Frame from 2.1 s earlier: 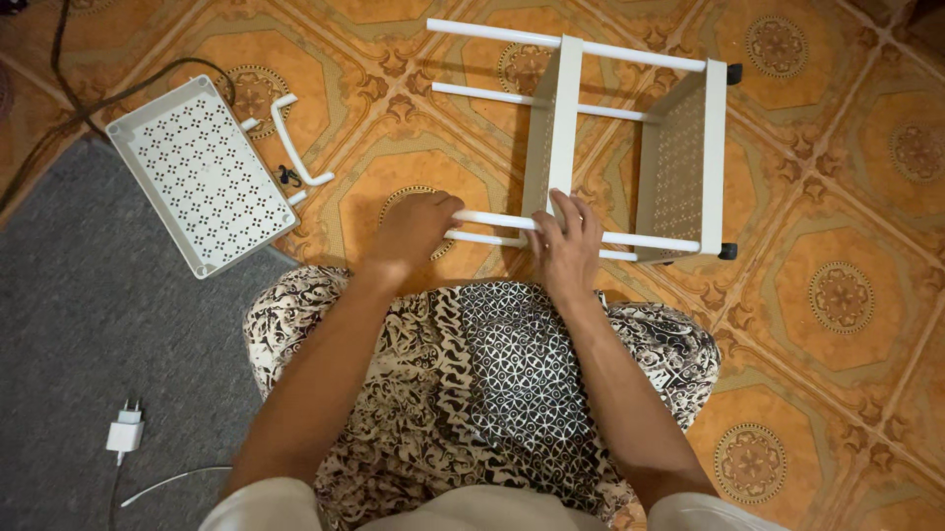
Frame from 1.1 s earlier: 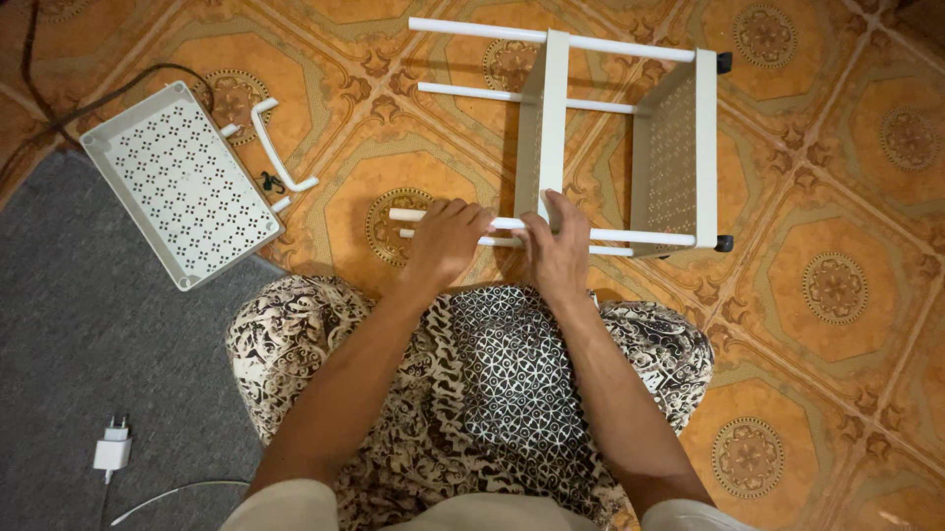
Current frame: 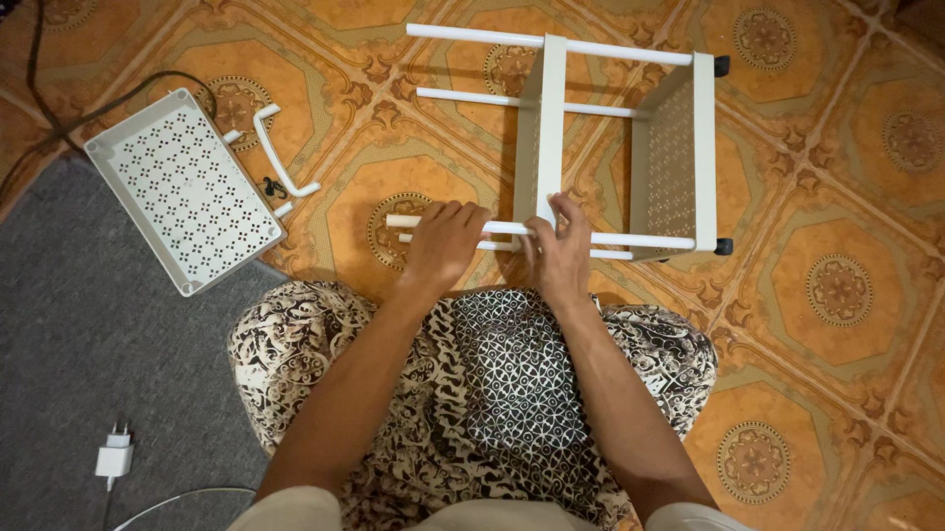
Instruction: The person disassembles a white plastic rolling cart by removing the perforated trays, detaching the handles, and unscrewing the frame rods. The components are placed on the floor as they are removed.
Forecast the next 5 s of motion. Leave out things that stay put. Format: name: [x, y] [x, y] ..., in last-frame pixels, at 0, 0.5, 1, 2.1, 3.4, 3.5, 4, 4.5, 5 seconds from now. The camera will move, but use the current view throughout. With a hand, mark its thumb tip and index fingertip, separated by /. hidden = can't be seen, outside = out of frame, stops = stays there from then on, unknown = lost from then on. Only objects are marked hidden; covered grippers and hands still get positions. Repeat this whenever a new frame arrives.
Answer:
straight white rod: [455, 224] [455, 220] [450, 224] [251, 143] [197, 181] [184, 184] [166, 244] stops
left hand: [484, 230]/[484, 214] [491, 237]/[486, 208] [477, 227]/[474, 224] [311, 194]/[284, 150] [248, 231]/[240, 217] [247, 230]/[233, 210] [326, 196]/[307, 152] [517, 240]/[516, 207] [526, 234]/[525, 245]
right hand: [521, 229]/[529, 222] [518, 234]/[528, 218] [514, 237]/[522, 217] [319, 176]/[315, 172] [260, 231]/[255, 206] [266, 228]/[256, 200] [366, 192]/[371, 147] [536, 220]/[552, 183] [544, 232]/[559, 202]

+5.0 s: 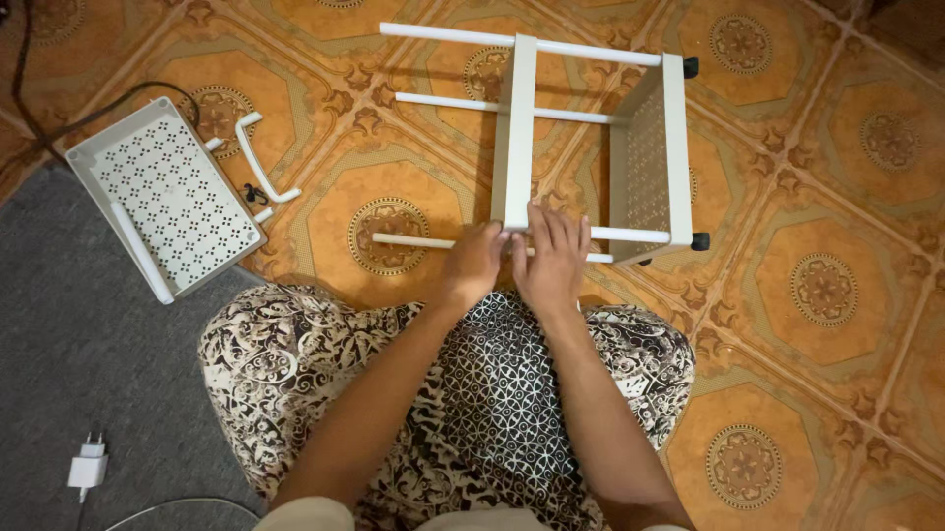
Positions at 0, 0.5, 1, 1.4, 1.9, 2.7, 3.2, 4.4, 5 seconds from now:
white plastic rolling cart frame: [594, 150] [595, 171] [617, 200] [609, 228] [610, 219] [604, 202] [609, 192] stops
straight white rod: [428, 242] [415, 265] [401, 281] [388, 289] [393, 268] [402, 248] [424, 234] [424, 229] [424, 225]
straight white rod: [447, 102] [433, 137] [430, 183] [405, 250] [395, 257] [449, 278] [446, 271] stops
straight white rod: [447, 34] [430, 52] [431, 91] [426, 162] [424, 173] [409, 191] [438, 186] stops
left hand: [504, 238]/[504, 250] [506, 217]/[502, 222] [511, 198]/[508, 214] [507, 165]/[512, 179] [513, 143]/[513, 161] [514, 145]/[494, 134] [407, 245]/[398, 230] [453, 246]/[458, 236] [452, 249]/[469, 227]
right hand: [520, 235]/[533, 206] [542, 212]/[541, 188] [545, 185]/[546, 171] [540, 159]/[542, 155] [539, 142]/[544, 138] [503, 226]/[506, 184] [500, 251]/[512, 194] stops

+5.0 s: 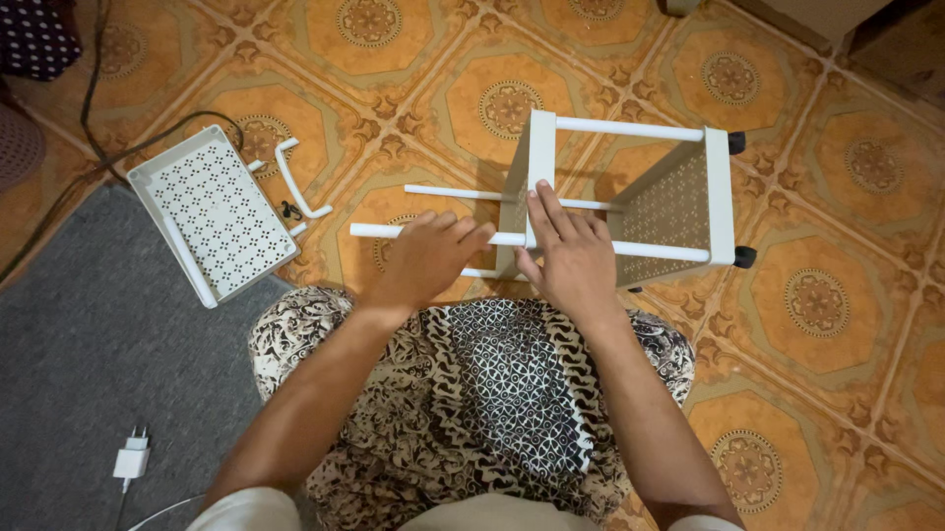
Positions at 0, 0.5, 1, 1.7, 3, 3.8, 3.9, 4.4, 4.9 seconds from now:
white plastic rolling cart frame: [620, 198] [621, 199] [620, 198] [622, 199] [631, 215] stops
straight white rod: [437, 235] [438, 235] [438, 233] [439, 241] [258, 222] [220, 244] [208, 245] [220, 245] [220, 245]
left hand: [474, 251]/[490, 230] [465, 245]/[465, 221] [450, 243]/[452, 225] [451, 252]/[455, 230] [261, 265]/[244, 240] [242, 293]/[215, 274] [243, 294]/[216, 273] [285, 260]/[270, 223] [492, 280]/[492, 243]
right hand: [522, 252]/[536, 195] [523, 248]/[537, 193] [521, 248]/[537, 194] [524, 250]/[538, 194] [263, 262]/[264, 250] [258, 292]/[235, 272] [253, 287]/[231, 265] [297, 249]/[285, 206] [502, 262]/[504, 226]

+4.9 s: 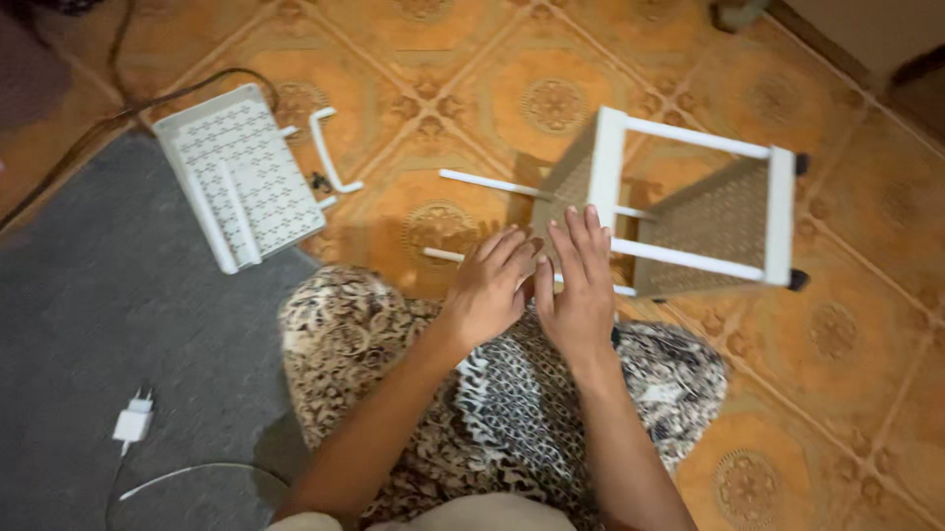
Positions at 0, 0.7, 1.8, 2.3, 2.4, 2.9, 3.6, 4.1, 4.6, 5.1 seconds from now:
white plastic rolling cart frame: [672, 207] [655, 206] [642, 185] [629, 167] [632, 168] [626, 170] [620, 192] stops
straight white rod: [446, 255] [485, 260] [458, 260] [457, 254] [459, 252] [460, 242] [471, 243] stops
straight white rod: [489, 183] [506, 185] [490, 207] [481, 216] [483, 215] [493, 235] [508, 266] stops
left hand: [530, 276]/[535, 239] [562, 262]/[559, 263] [543, 264]/[544, 253] [523, 266]/[537, 250] [526, 267]/[538, 249] [533, 257]/[541, 246] [515, 252]/[506, 247] [509, 251]/[501, 256] [496, 251]/[506, 241] [507, 254]/[505, 243]
right hand: [544, 259]/[552, 224] [609, 262]/[628, 227] [556, 259]/[577, 226] [556, 255]/[580, 222] [557, 255]/[580, 224] [560, 255]/[578, 226] stops

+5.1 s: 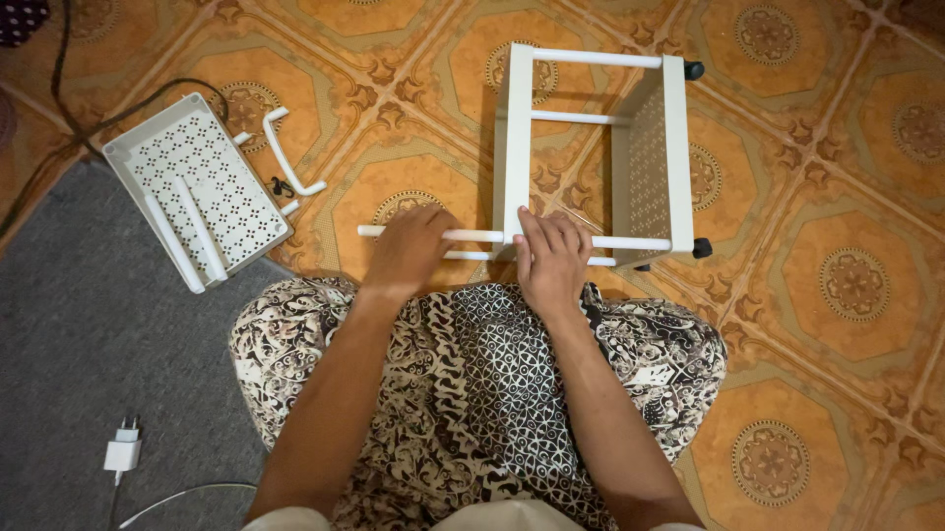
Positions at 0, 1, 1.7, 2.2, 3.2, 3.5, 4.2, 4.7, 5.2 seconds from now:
straight white rod: [431, 233] [430, 233] [429, 230] [430, 231] [429, 229] [429, 230] [428, 229] [422, 175] [362, 143]
left hand: [455, 243]/[454, 231] [464, 255]/[463, 233] [462, 253]/[464, 231] [458, 253]/[464, 229] [459, 252]/[466, 221] [458, 252]/[461, 231] [447, 238]/[454, 230] [416, 199]/[418, 176] [345, 195]/[339, 160]
right hand: [518, 235]/[523, 210] [519, 235]/[524, 209] [520, 235]/[525, 208] [521, 234]/[525, 207] [519, 234]/[525, 209] [519, 235]/[525, 209] [519, 234]/[525, 208] [489, 236]/[492, 211] [360, 209]/[353, 184]

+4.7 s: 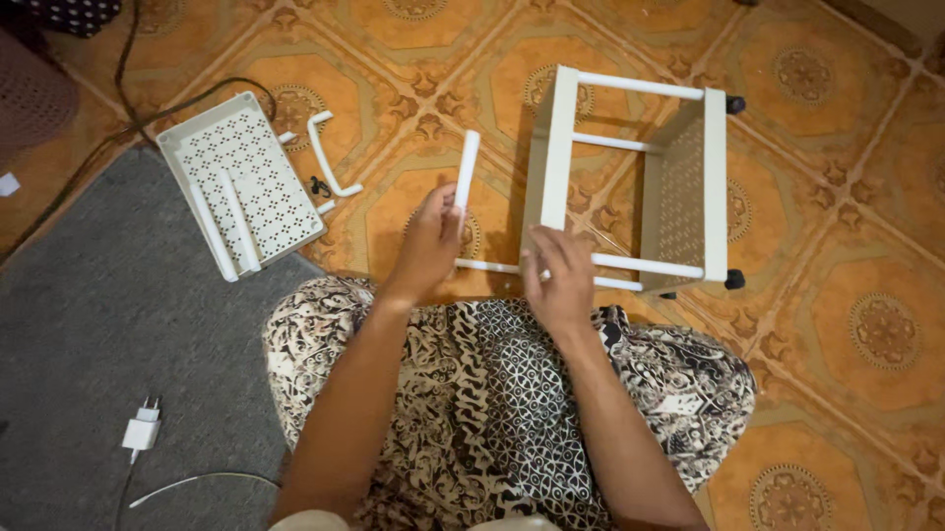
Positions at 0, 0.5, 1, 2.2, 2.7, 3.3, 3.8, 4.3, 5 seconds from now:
white plastic rolling cart frame: [631, 183] [631, 185] [631, 185] [631, 185] [631, 185] [631, 185] [634, 174] [641, 175] [660, 179]
straight white rod: [462, 189] [409, 154] [275, 208] [234, 215] [252, 224] stops
straight white rod: [481, 265] [481, 265] [481, 265] [481, 265] [481, 265] [481, 265] [453, 243] [440, 250] [445, 235]
left hand: [458, 211]/[462, 190] [392, 202]/[390, 168] [265, 254]/[252, 224] [269, 258]/[247, 235] [378, 212]/[361, 168] [548, 252]/[544, 215] [543, 244]/[540, 258] [555, 196]/[555, 192] [532, 244]/[518, 236]
right hand: [526, 253]/[530, 228] [404, 217]/[400, 192] [278, 235]/[275, 224] [283, 237]/[269, 207] [432, 209]/[434, 164] [581, 248]/[589, 218] [575, 245]/[584, 236] [540, 261]/[561, 244] [558, 240]/[577, 231]

